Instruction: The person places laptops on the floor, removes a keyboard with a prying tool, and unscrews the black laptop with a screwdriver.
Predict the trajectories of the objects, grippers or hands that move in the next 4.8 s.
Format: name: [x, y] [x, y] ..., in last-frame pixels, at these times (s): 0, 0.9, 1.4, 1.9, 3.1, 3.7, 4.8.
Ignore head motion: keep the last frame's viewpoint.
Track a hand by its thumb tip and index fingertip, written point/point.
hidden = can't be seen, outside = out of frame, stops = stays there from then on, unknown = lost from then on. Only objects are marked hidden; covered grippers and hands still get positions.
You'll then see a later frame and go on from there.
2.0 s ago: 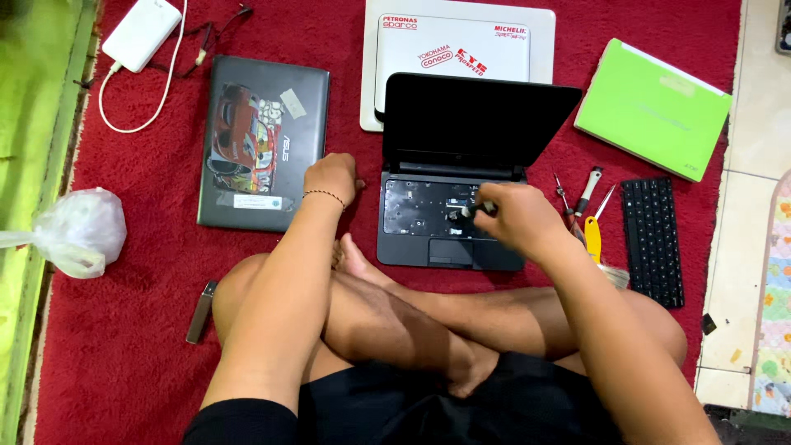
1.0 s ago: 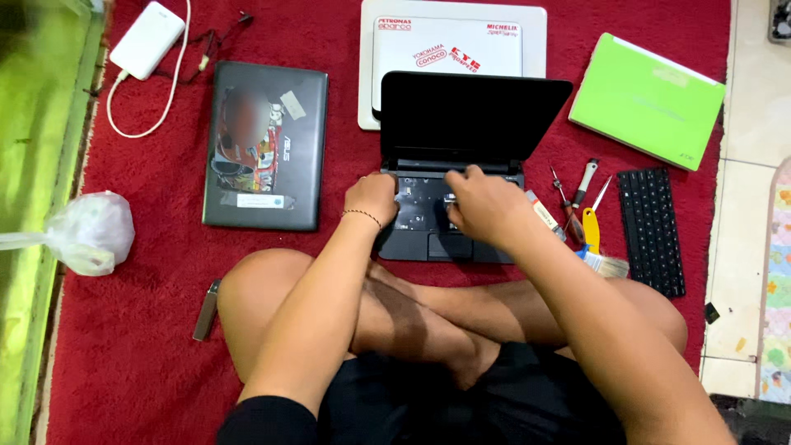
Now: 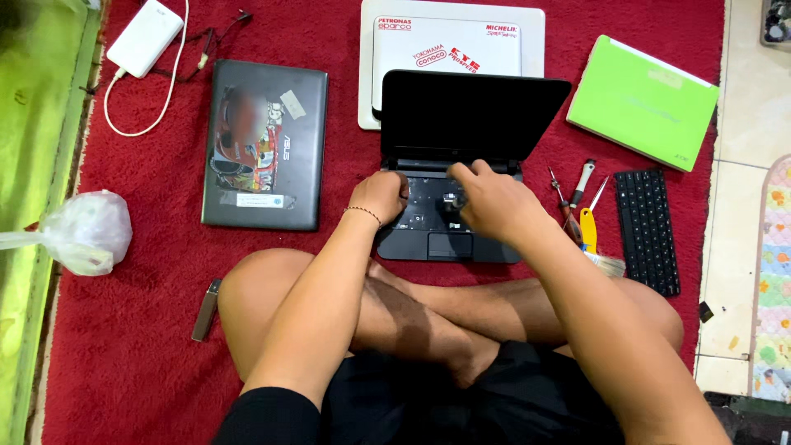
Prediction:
silver and black screwdriver: [454, 199] [468, 185] [445, 199] [411, 203] [383, 197] [389, 191] [379, 188]
left hand: [402, 201]/[404, 198] [416, 196]/[420, 194] [360, 176]/[363, 181] [367, 183]/[366, 186] [374, 199]/[372, 202] [372, 210]/[372, 203] [378, 208]/[382, 199]
right hand: [466, 204]/[461, 181] [474, 189]/[482, 179] [450, 201]/[458, 194] [414, 201]/[421, 195] [393, 207]/[383, 196] [407, 213]/[400, 208] [391, 204]/[376, 183]

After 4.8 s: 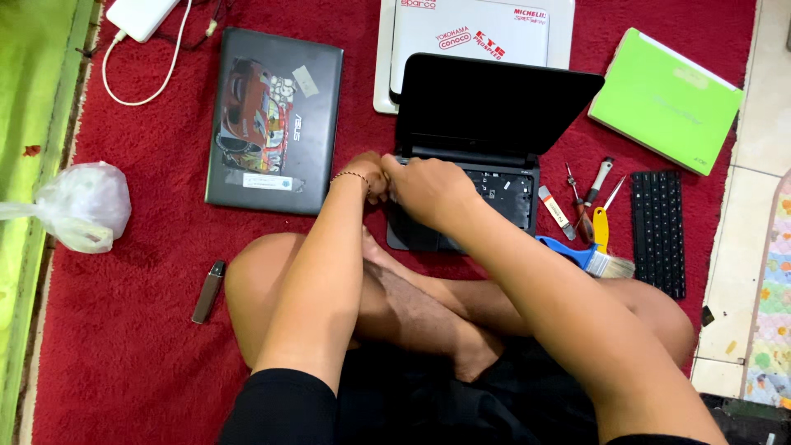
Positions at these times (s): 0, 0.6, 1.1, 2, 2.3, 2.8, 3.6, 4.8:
silver and black screwdriver: [394, 177] [398, 175] [402, 177] [451, 176] [467, 173] [494, 177] [480, 180] [559, 183]
left hand: [389, 196]/[392, 187] [390, 199]/[394, 189] [393, 204]/[399, 194] [408, 191]/[415, 185] [403, 190]/[409, 186] [417, 187]/[420, 181] [424, 191]/[426, 185] [370, 164]/[371, 160]
right hand: [407, 194]/[391, 171] [403, 189]/[393, 169] [413, 190]/[409, 174] [460, 175]/[466, 171] [477, 174]/[481, 168] [506, 175]/[507, 170] [492, 181]/[493, 176] [554, 199]/[564, 188]

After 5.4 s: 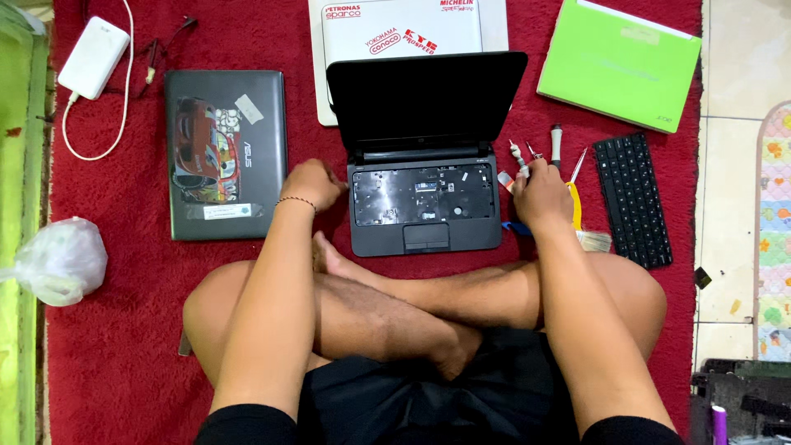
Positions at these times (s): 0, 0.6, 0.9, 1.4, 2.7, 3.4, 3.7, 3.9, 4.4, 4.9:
left hand: [338, 184]/[338, 187] [347, 206]/[342, 201] [344, 198]/[345, 197] [355, 205]/[342, 184] [354, 205]/[344, 184] [354, 204]/[345, 189] [354, 203]/[345, 188] [354, 204]/[344, 187] [352, 205]/[341, 187] [361, 213]/[342, 189]
right hand: [522, 177]/[530, 172] [509, 190]/[518, 182] [493, 204]/[501, 194] [493, 206]/[501, 195] [493, 206]/[500, 189] [492, 205]/[501, 189] [495, 205]/[502, 190] [495, 206]/[502, 191] [495, 206]/[502, 193] [497, 212]/[503, 200]

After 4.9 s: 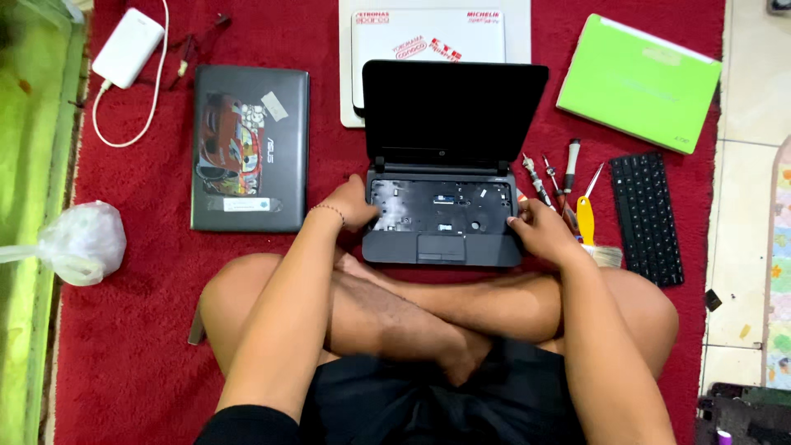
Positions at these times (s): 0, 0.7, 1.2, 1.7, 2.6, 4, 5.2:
black HP laptop: [445, 166] [438, 175] [437, 184] [441, 179] stops
left hand: [378, 214]/[360, 189] [353, 235]/[371, 220] [344, 251]/[369, 217] [376, 208]/[373, 202] [371, 206]/[360, 213] [374, 232]/[372, 204] [378, 219]/[377, 207]
right hand: [511, 221]/[517, 210] [535, 243]/[515, 219] [510, 264]/[510, 220] [519, 194]/[524, 196] [512, 194]/[517, 208] [505, 224]/[507, 212] [502, 223]/[506, 213]

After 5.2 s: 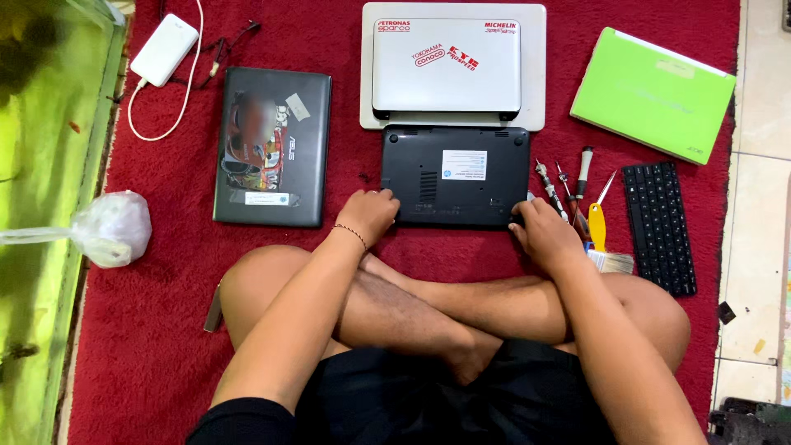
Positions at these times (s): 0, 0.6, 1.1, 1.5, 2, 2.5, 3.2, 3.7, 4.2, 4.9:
silver and black screwdriver: [549, 188] [549, 188] [549, 188] [549, 188] [549, 188] [549, 188] [549, 188] [549, 188] [549, 188] [573, 174]
left hand: [391, 220]/[391, 208] [386, 213]/[388, 212] [388, 210]/[389, 210] [386, 212]/[390, 211] [389, 220]/[387, 214] [387, 213]/[386, 194] [387, 201]/[380, 194] [387, 199]/[380, 194] [390, 200]/[382, 192] [401, 236]/[380, 221]
right hand: [513, 227]/[517, 217] [511, 227]/[517, 218] [495, 252]/[500, 243] [483, 264]/[486, 250] [497, 210]/[503, 192] [454, 226]/[456, 201] [379, 220]/[388, 210] [377, 225]/[391, 220] [466, 217]/[473, 215] [571, 197]/[579, 191]

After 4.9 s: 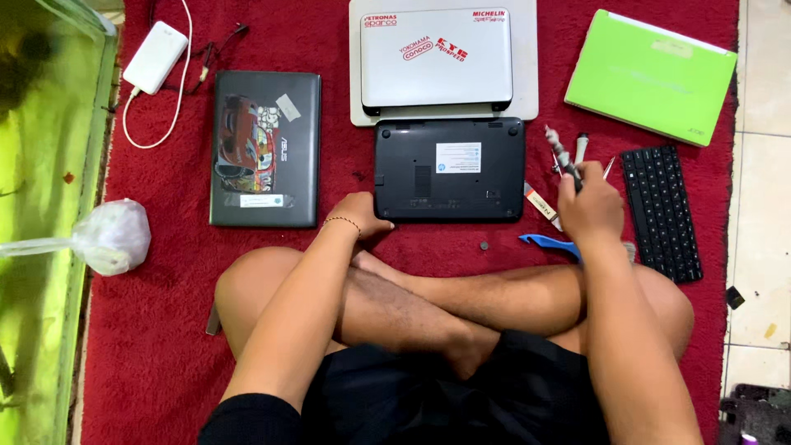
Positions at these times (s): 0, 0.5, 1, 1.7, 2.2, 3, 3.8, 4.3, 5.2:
silver and black screwdriver: [564, 158] [541, 205] [543, 209] [525, 213] [533, 210] [535, 201] [532, 204] [522, 207] [518, 198]
left hand: [393, 230]/[373, 215] [398, 230]/[373, 207] [400, 225]/[373, 206] [398, 226]/[370, 206] [400, 225]/[370, 205] [406, 223]/[373, 204] [396, 198]/[373, 163] [395, 199]/[368, 154] [390, 187]/[372, 147]
right hand: [564, 182]/[573, 177] [553, 207]/[563, 199] [551, 211]/[561, 206] [527, 223]/[533, 222] [540, 212]/[548, 204] [540, 204]/[546, 201] [535, 205]/[544, 202] [525, 209]/[530, 206] [522, 204]/[522, 184]

